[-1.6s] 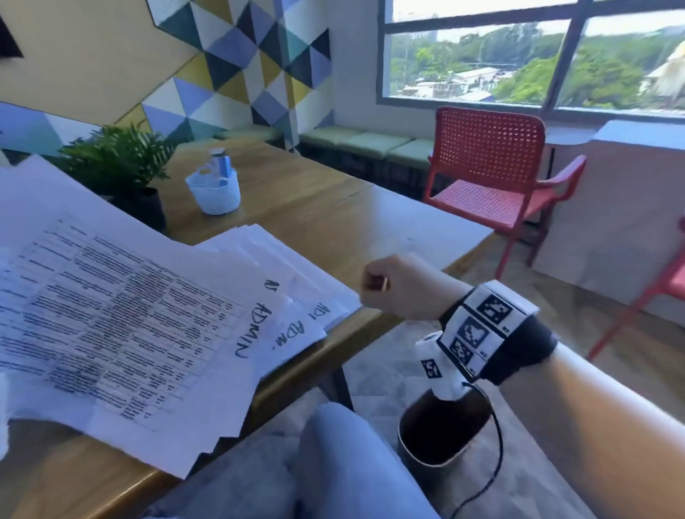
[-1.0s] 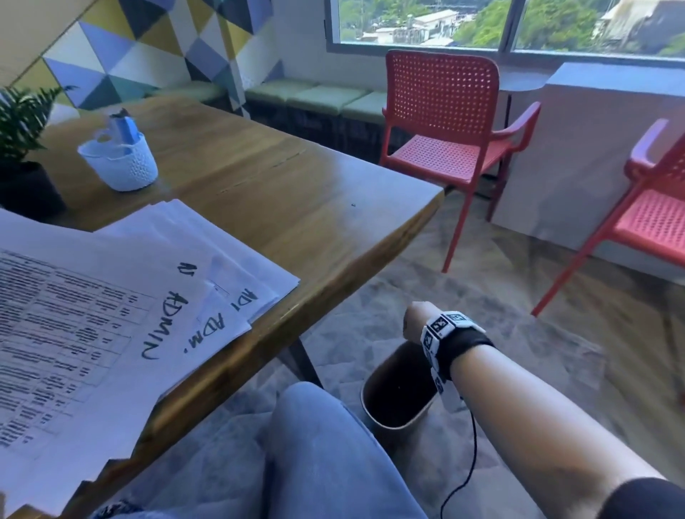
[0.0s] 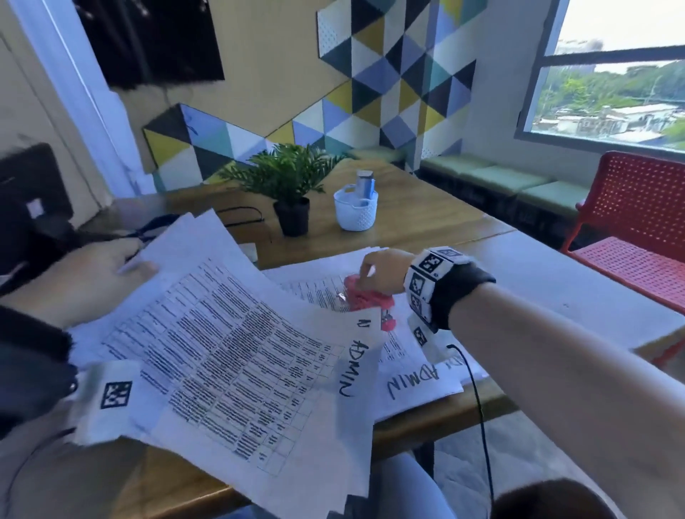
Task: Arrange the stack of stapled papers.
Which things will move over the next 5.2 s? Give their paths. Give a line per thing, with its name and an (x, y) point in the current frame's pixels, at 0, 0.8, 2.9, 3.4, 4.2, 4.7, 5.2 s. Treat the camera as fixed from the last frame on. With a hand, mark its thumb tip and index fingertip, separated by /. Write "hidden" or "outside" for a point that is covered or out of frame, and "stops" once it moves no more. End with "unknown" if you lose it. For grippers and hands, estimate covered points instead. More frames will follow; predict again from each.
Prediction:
set of printed sheets marked ADMIN: hidden (261, 403) (253, 389) (253, 387) (188, 380) (194, 389) hidden
red stapler: hidden (244, 331) (269, 336) (322, 308) stops

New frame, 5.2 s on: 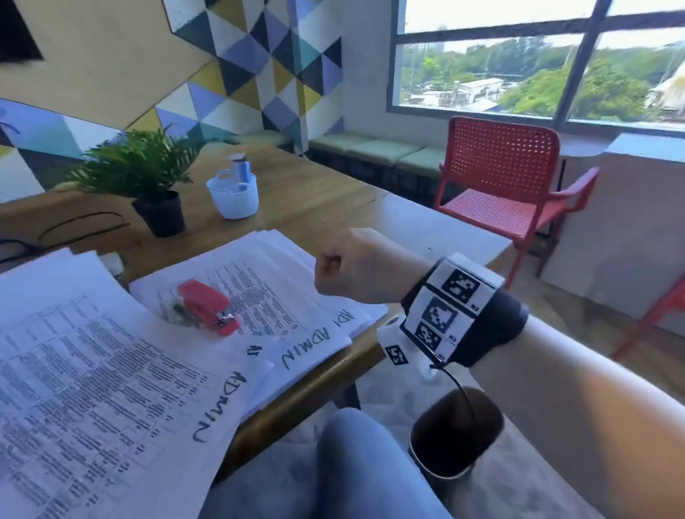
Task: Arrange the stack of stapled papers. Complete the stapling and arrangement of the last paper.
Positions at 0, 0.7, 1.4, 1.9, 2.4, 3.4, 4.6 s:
set of printed sheets marked ADMIN: hidden hidden hidden (24, 309) outside outside outside
red stapler: (205, 306) (205, 306) (205, 306) (205, 306) (205, 306) (205, 306) (187, 259)

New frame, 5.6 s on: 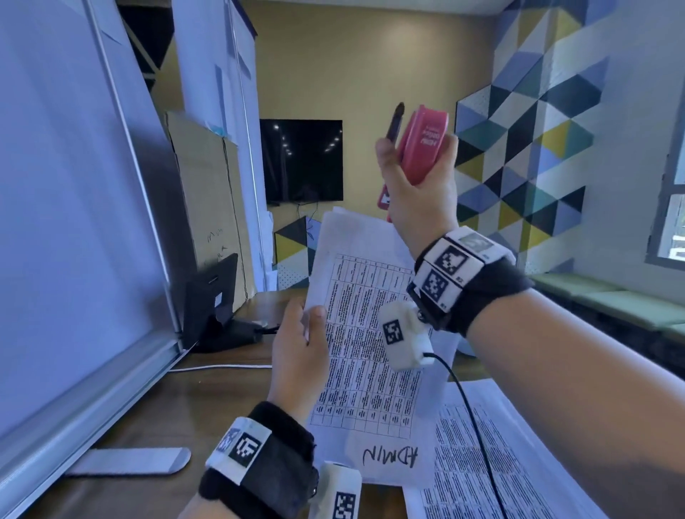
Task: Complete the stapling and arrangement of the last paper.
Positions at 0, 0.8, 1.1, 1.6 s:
set of printed sheets marked ADMIN: (367, 348) (376, 377) (355, 326) (391, 342)
red stapler: (417, 153) (379, 167) (463, 165) (498, 373)
left hand: (319, 303)/(326, 307) (329, 300)/(332, 312) (296, 279)/(297, 291) (329, 297)/(329, 307)
right hand: (379, 135)/(405, 143) (359, 147)/(362, 169) (448, 130)/(443, 141) (476, 335)/(457, 358)

